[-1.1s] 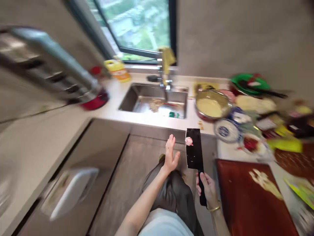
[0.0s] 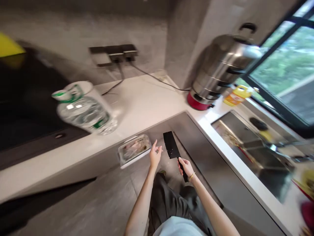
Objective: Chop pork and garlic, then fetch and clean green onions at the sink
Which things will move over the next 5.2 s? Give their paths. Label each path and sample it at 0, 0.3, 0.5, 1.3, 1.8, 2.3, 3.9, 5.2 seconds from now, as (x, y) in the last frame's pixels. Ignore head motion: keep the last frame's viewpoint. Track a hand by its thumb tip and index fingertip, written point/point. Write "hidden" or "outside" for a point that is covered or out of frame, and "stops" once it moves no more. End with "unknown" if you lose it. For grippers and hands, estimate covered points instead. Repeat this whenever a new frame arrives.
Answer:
black cleaver: (173, 148) (247, 187) outside (299, 213) (189, 156) (183, 152) (267, 164) (273, 173)
yellowish vegetable scraps: (304, 232) (304, 232) (294, 221) (255, 180) (140, 153) (131, 149) hidden hidden
left hand: (161, 147)/(157, 139) (235, 162)/(235, 160) (283, 202)/(286, 202) (257, 183)/(257, 179) (141, 157)/(145, 152) (129, 151)/(133, 149) unknown
right hand: (180, 157)/(178, 163) (251, 205)/(241, 203) outside (306, 235)/(293, 231) (197, 171)/(193, 173) (188, 166)/(185, 168) (269, 166)/(266, 168) (274, 176)/(271, 178)

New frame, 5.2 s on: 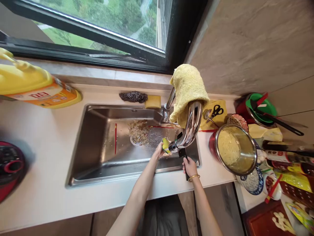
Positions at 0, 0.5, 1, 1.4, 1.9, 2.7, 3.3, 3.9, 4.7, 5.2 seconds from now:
black cleaver: (182, 150) (179, 154) (177, 152) (168, 152) (167, 157) (158, 143) (164, 149) (162, 149) (186, 166) (213, 193)
green and yellow sponge: hidden (168, 146) (170, 147) (153, 135) (163, 139) (169, 145) (153, 138) (145, 138) (150, 143) (150, 143)
right hand: (183, 158)/(183, 160) (179, 159)/(181, 163) (177, 159)/(178, 164) (173, 162)/(174, 165) (172, 164)/(172, 166) (173, 163)/(171, 155) (176, 164)/(173, 156) (173, 164)/(172, 160) (188, 182)/(187, 176) (211, 229)/(210, 225)

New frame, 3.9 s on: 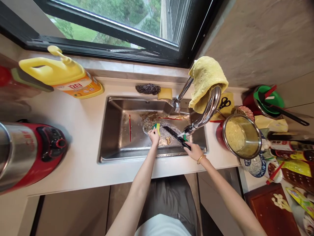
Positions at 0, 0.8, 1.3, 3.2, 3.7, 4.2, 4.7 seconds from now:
black cleaver: (175, 135) (196, 150) (220, 173) outside outside (292, 235) (285, 224)
peeled garlic cloves: (278, 201) (278, 201) (278, 201) (278, 201) (280, 202) (269, 196) (268, 209)
left hand: (156, 130)/(156, 127) (176, 133)/(174, 131) (183, 141)/(180, 136) unknown
right hand: (185, 147)/(184, 145) (198, 162)/(197, 159) (217, 199)/(217, 197) outside outside outside outside

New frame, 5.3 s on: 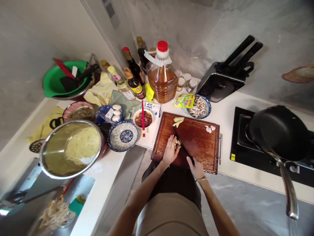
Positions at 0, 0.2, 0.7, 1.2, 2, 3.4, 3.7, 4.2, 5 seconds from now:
left hand: (178, 147)/(177, 138) (178, 149)/(178, 144) stops
right hand: (189, 158)/(189, 158) (192, 160)/(192, 159) (193, 157)/(196, 158) (192, 154)/(193, 154) (190, 152)/(191, 151) (191, 155)/(194, 156) (189, 151)/(190, 151) (190, 155)/(192, 154) (188, 152)/(190, 151)

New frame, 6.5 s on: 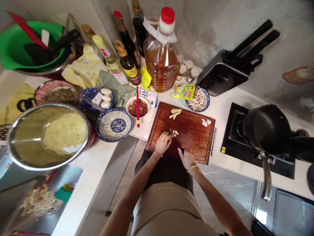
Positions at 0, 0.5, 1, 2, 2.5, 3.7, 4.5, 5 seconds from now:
black cleaver: (174, 136) (173, 137) (173, 131) (174, 137) (172, 130) (171, 135) (172, 137) (170, 130)
right hand: (179, 149)/(182, 152) (181, 151)/(184, 153) (182, 147)/(183, 145) (182, 149)/(185, 150) (180, 145)/(181, 144) (179, 149)/(182, 151) (181, 150)/(184, 152) (179, 145)/(179, 144)

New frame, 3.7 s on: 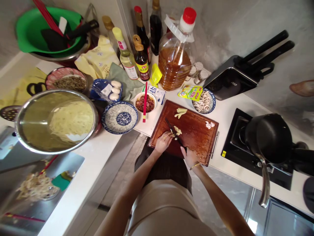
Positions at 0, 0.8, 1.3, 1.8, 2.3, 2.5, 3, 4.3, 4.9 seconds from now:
right hand: (182, 147)/(184, 150) (184, 149)/(186, 151) (182, 144)/(182, 143) (182, 149)/(184, 152) (183, 147)/(185, 149) (183, 146)/(184, 144) (185, 147)/(185, 149) (182, 145)/(182, 146) (183, 148)/(184, 149)

